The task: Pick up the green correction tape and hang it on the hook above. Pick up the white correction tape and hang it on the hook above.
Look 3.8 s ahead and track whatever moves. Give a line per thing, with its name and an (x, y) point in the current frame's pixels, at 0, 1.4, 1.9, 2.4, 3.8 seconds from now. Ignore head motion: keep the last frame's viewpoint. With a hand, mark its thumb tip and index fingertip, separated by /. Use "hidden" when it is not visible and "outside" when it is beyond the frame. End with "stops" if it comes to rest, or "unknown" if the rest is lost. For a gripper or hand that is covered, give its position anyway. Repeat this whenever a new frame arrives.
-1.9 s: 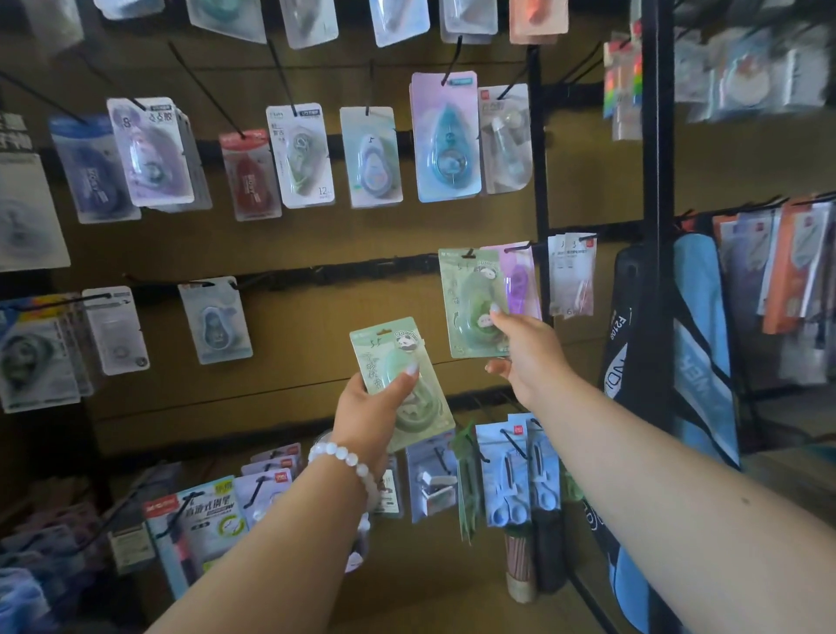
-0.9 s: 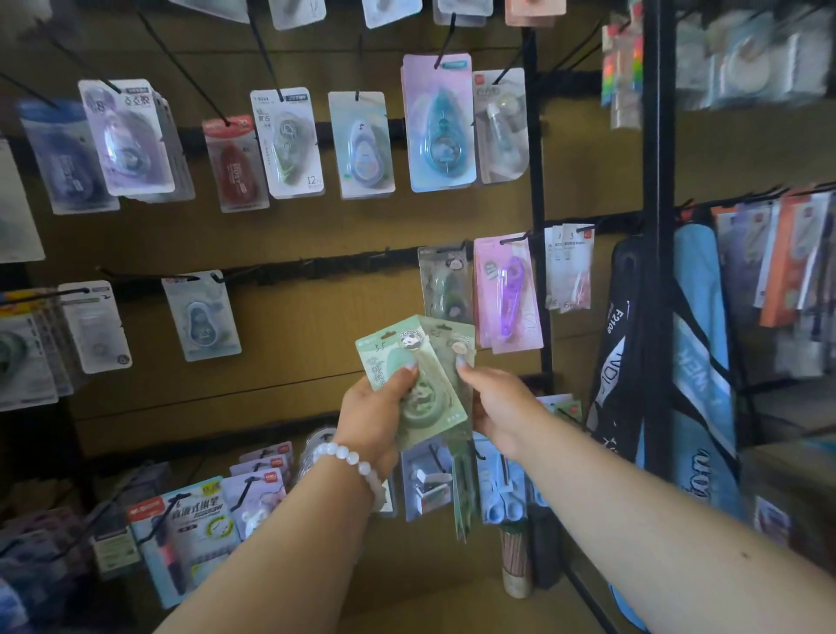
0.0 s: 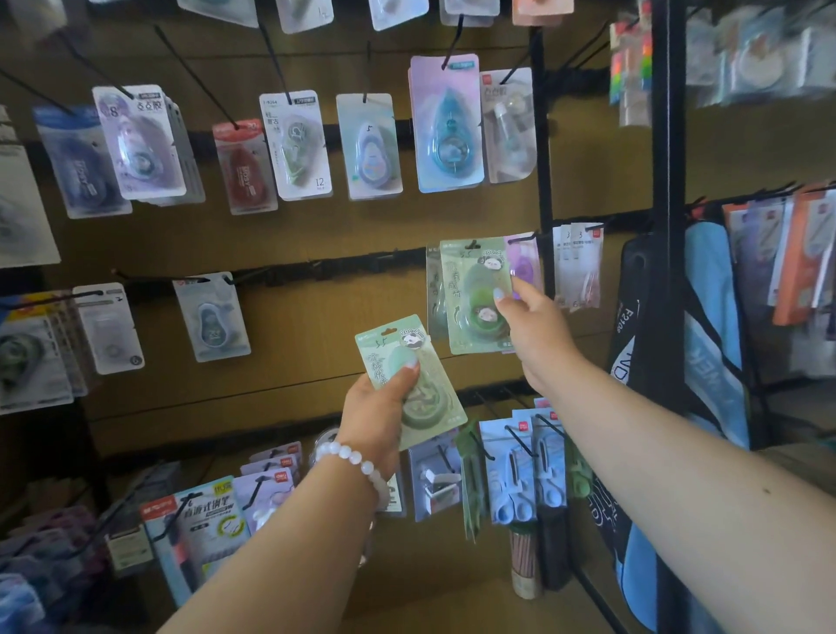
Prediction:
green panda correction tape pack: (477, 295) (467, 271) (467, 271) (467, 271) hidden
green panda correction tape pack: (410, 380) (420, 365) (464, 326) (483, 291) (461, 304)
left hand: (417, 365)/(417, 364) (408, 335)/(424, 344) (412, 323)/(419, 345) (402, 345)/(408, 363) (397, 577)/(386, 577)
right hand: (497, 288)/(503, 270) (439, 338)/(445, 352) (474, 332)/(473, 331) (492, 292)/(489, 297) (470, 530)/(479, 542)

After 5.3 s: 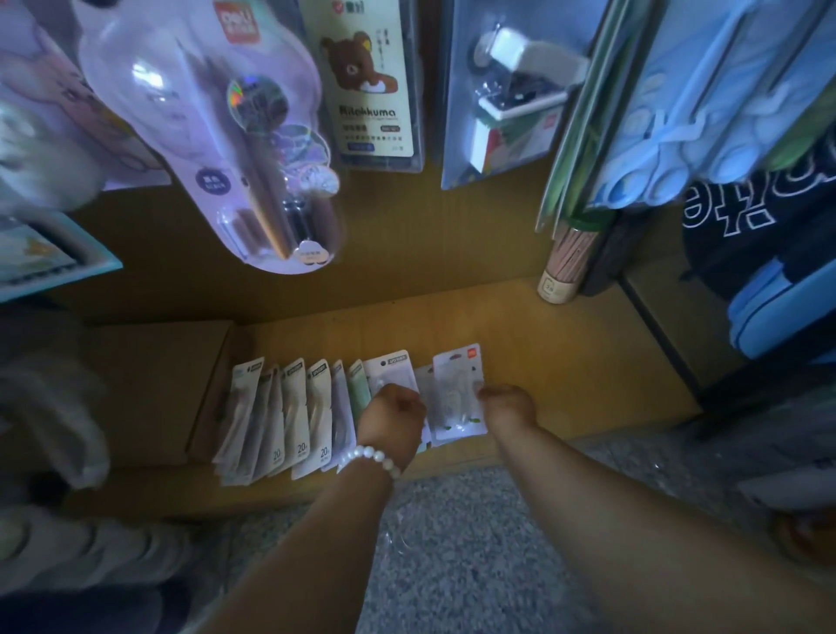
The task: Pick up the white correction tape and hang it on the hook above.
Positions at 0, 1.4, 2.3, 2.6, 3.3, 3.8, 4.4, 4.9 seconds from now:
white correction tape pack: (458, 391) (396, 389) (417, 402) (429, 370) (614, 414) hidden hidden hidden
white correction tape pack: (426, 399) (448, 395) (511, 360) (502, 369) outside hidden hidden hidden
left hand: (416, 403)/(424, 406) (390, 384)/(394, 392) (413, 384)/(413, 396) (452, 381)/(455, 379) (643, 425)/(576, 378) unknown
right hand: (477, 386)/(477, 399) (435, 408)/(476, 399) (498, 368)/(506, 370) (499, 366)/(489, 362) (742, 352)/(698, 303) unknown

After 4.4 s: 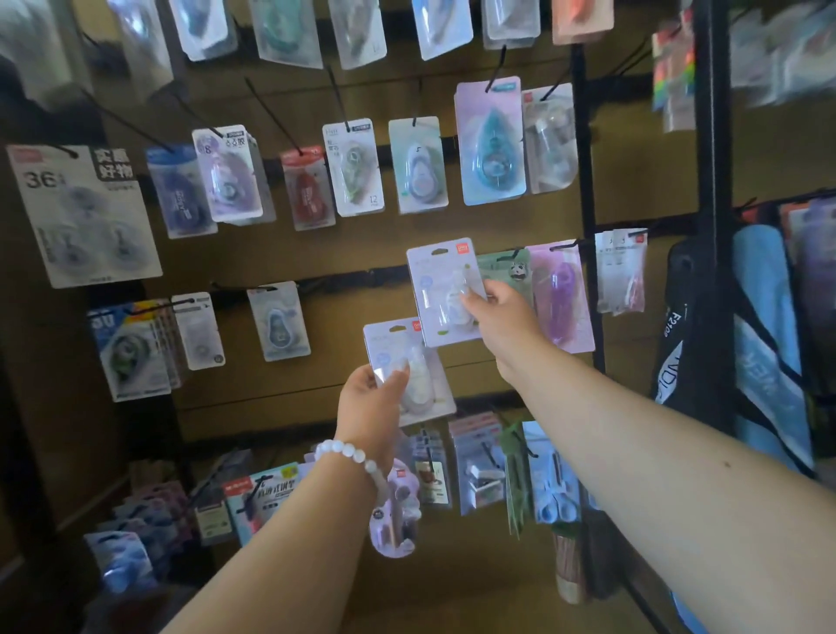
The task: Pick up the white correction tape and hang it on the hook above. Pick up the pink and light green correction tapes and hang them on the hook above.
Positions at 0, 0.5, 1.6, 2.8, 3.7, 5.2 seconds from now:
white correction tape pack: (408, 370) (408, 378) (429, 353) (439, 301) (440, 293) (440, 293)
left hand: (407, 360)/(405, 363) (406, 368)/(400, 368) (410, 337)/(423, 350) (393, 379)/(407, 381) (402, 540)/(400, 548) outside
right hand: (464, 285)/(460, 282) (461, 294)/(460, 301) (438, 342)/(438, 348) (447, 287)/(464, 319) (443, 478)/(446, 495) outside

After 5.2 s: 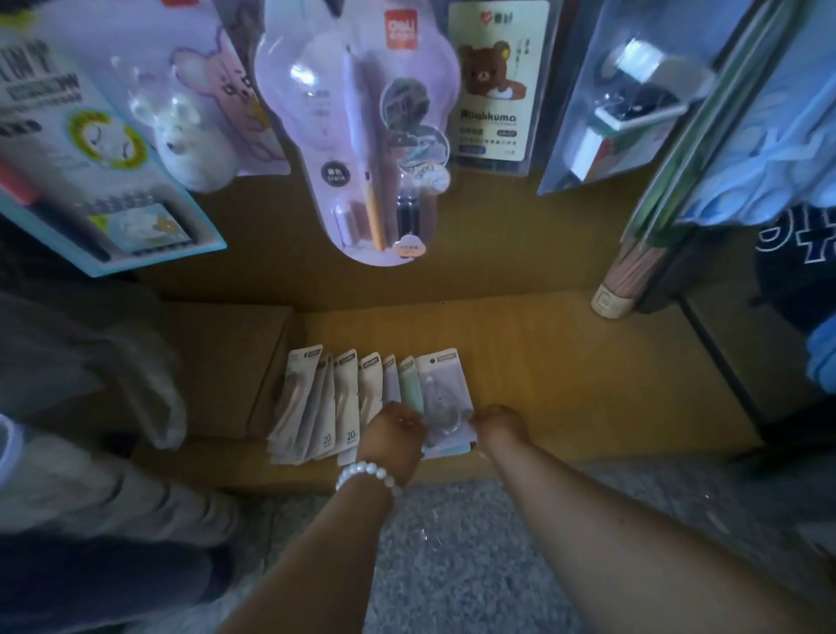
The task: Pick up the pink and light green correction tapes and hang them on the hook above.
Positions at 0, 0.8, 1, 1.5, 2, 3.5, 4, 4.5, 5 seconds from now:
pale lavender correction tape pack: (445, 399) (395, 403) (396, 408) (398, 407) (355, 403) (393, 373) (454, 395) hidden hidden
pink correction tape pack: hidden (442, 401) (441, 402) (453, 377) (402, 417) (427, 382) (496, 392) (552, 216) hidden
light green correction tape pack: hidden (456, 394) (456, 394) (456, 394) (456, 394) (493, 376) (613, 416) hidden hidden
left hand: (409, 427)/(423, 423) (406, 400)/(393, 395) (406, 402)/(397, 400) (398, 389)/(392, 399) (401, 407)/(396, 409) (469, 400)/(450, 376) (562, 439)/(527, 400) unknown
right hand: (473, 414)/(474, 418) (471, 414)/(473, 422) (456, 418)/(467, 430) (492, 408)/(493, 413) (491, 397)/(481, 420) (538, 389)/(532, 401) (659, 398)/(651, 429) unknown

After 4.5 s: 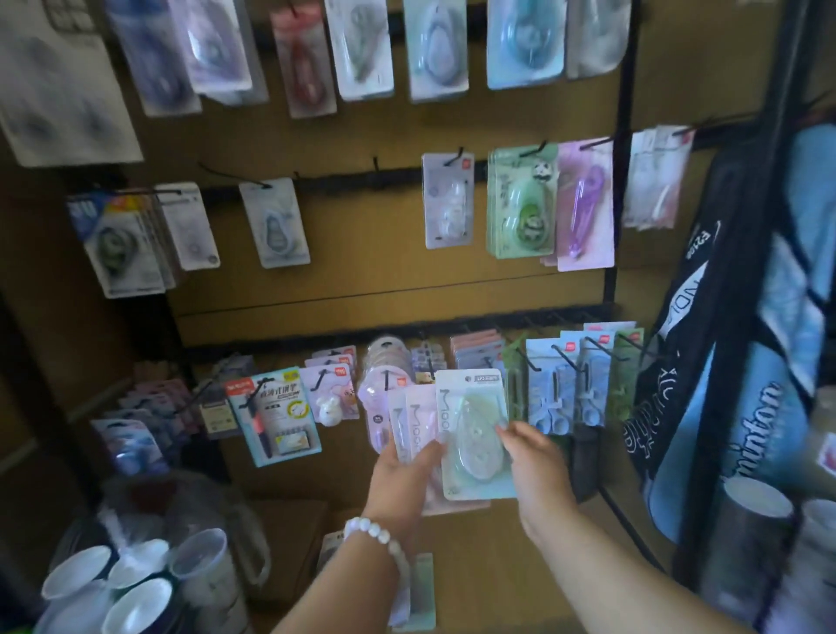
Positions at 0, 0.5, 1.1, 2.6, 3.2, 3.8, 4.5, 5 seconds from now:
pale lavender correction tape pack: (397, 424) (329, 322) (300, 304) (316, 280) (351, 306) (348, 312) (350, 322) (368, 293)
pink correction tape pack: (421, 431) (363, 331) (340, 308) (359, 285) (381, 213) (383, 219) (376, 212) (373, 192)
light green correction tape pack: (474, 434) (425, 301) (385, 208) (377, 196) hidden hidden hidden hidden
left hand: (450, 438)/(436, 427) (374, 318)/(368, 319) (335, 291)/(330, 293) (364, 260)/(346, 268) (324, 268)/(336, 280) (322, 275)/(332, 289) (323, 288)/(333, 298) (340, 251)/(356, 264)
right hand: (497, 424)/(493, 427) (452, 288)/(440, 303) (411, 191)/(405, 203) (370, 254)/(371, 278) (397, 188)/(397, 210) (400, 197)/(398, 206) (397, 211)/(407, 232) (376, 258)/(370, 268)

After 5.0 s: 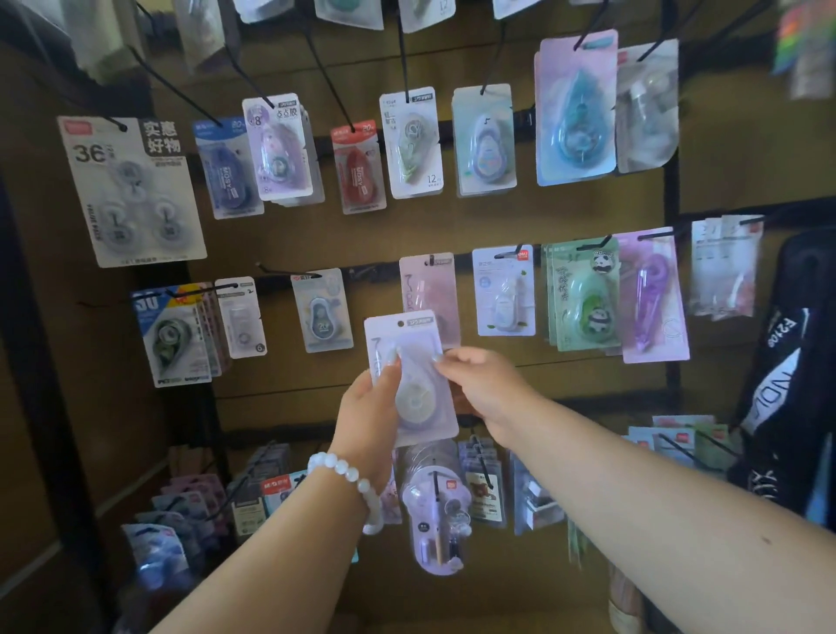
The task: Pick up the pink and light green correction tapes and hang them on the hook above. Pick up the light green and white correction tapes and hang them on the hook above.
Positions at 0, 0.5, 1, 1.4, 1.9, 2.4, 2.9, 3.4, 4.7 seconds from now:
pale lavender correction tape pack: (411, 379) (434, 310) (437, 312) (435, 302) (432, 301) (432, 301) (432, 301) hidden hidden
left hand: (395, 352)/(410, 363) (373, 347)/(404, 376) (384, 380)/(405, 397) (388, 418)/(392, 428) (395, 442)/(398, 452) (410, 564)/(410, 580) outside outside outside
right hand: (431, 357)/(424, 366) (462, 291)/(457, 305) (459, 296)/(455, 310) (454, 288)/(455, 309) (468, 339)/(470, 346) (494, 547)/(501, 564) outside outside outside

